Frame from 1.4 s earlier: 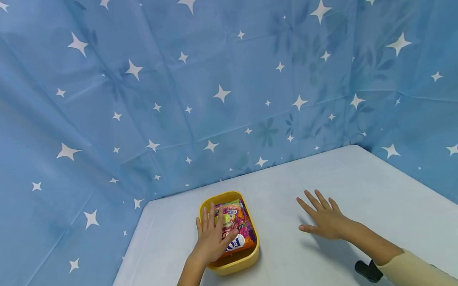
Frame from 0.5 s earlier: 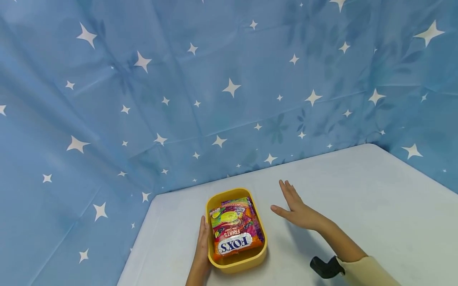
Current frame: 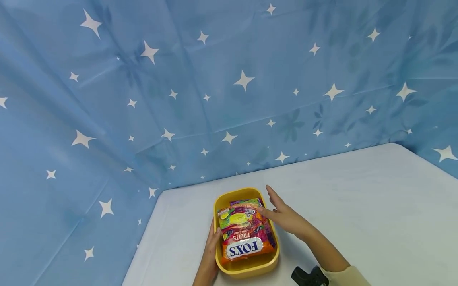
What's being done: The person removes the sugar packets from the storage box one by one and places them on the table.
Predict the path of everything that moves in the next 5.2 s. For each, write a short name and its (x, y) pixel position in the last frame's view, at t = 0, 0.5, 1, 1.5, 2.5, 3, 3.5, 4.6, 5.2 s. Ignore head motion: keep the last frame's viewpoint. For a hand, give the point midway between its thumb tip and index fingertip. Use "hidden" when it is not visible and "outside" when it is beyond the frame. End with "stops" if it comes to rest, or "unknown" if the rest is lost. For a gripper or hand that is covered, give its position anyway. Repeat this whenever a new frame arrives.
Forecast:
red and orange Fox's Fruits candy packet: (244, 234) (244, 234) (243, 232) (241, 234) (239, 234) (239, 235) (240, 235) (246, 230) (259, 214)
right hand: (266, 197) (257, 212) (255, 218) (252, 222) (246, 224) (247, 226) (250, 225) (257, 217) (271, 203)

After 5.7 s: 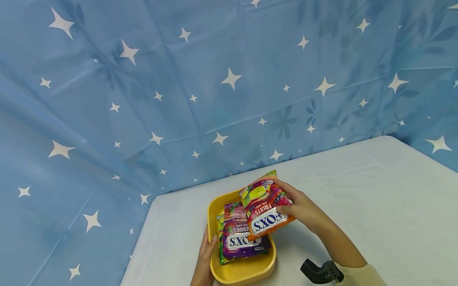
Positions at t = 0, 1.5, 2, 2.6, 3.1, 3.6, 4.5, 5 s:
red and orange Fox's Fruits candy packet: (266, 205) (287, 198) (286, 203) (285, 208) (286, 209) (288, 211) stops
right hand: (279, 194) (299, 188) (296, 193) (295, 199) (298, 200) (301, 202) (304, 204) (305, 204)

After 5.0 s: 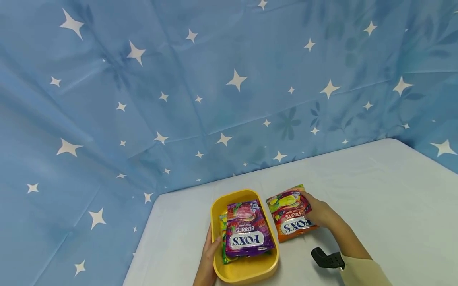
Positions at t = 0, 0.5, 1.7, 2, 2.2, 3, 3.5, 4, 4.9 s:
purple Fox's Berries candy packet: (248, 229) (248, 229) (248, 229) (248, 229) (248, 229) (247, 228) (241, 230) (239, 234) (238, 234)
right hand: (308, 206) (308, 207) (291, 192) (268, 203) (260, 211) (257, 214) (249, 221) (246, 223) (244, 228)

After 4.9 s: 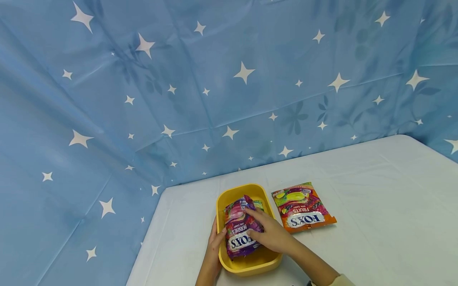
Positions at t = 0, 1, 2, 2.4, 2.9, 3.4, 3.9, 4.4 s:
purple Fox's Berries candy packet: (243, 227) (243, 232) (261, 216) (291, 200) (330, 189) (350, 191) (352, 198) (353, 199)
right hand: (249, 222) (253, 225) (271, 206) (302, 187) (345, 177) (365, 179) (368, 186) (366, 187)

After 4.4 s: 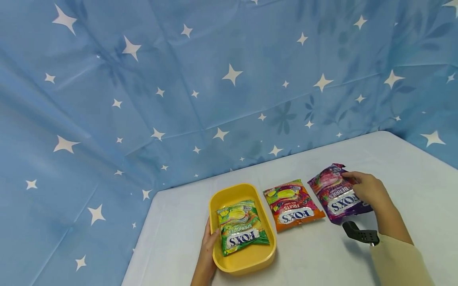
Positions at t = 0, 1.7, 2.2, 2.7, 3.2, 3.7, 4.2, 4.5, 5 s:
right hand: (352, 181) (353, 189) (268, 196) (244, 209) (247, 208) (245, 207) (243, 211) (243, 212) (245, 215)

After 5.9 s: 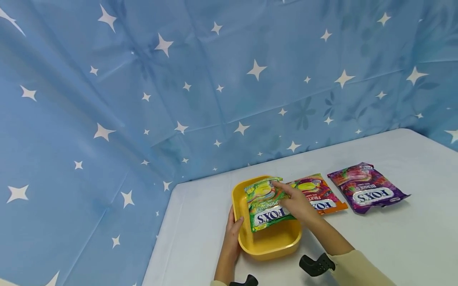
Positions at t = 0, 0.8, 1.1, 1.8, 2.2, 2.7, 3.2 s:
green Fox's Spring Tea candy packet: (269, 203) (339, 226) (369, 252) (376, 254) (376, 254) (374, 255) (372, 255)
right hand: (280, 192) (353, 212) (385, 234) (386, 235) (390, 240) (390, 244) (390, 246)

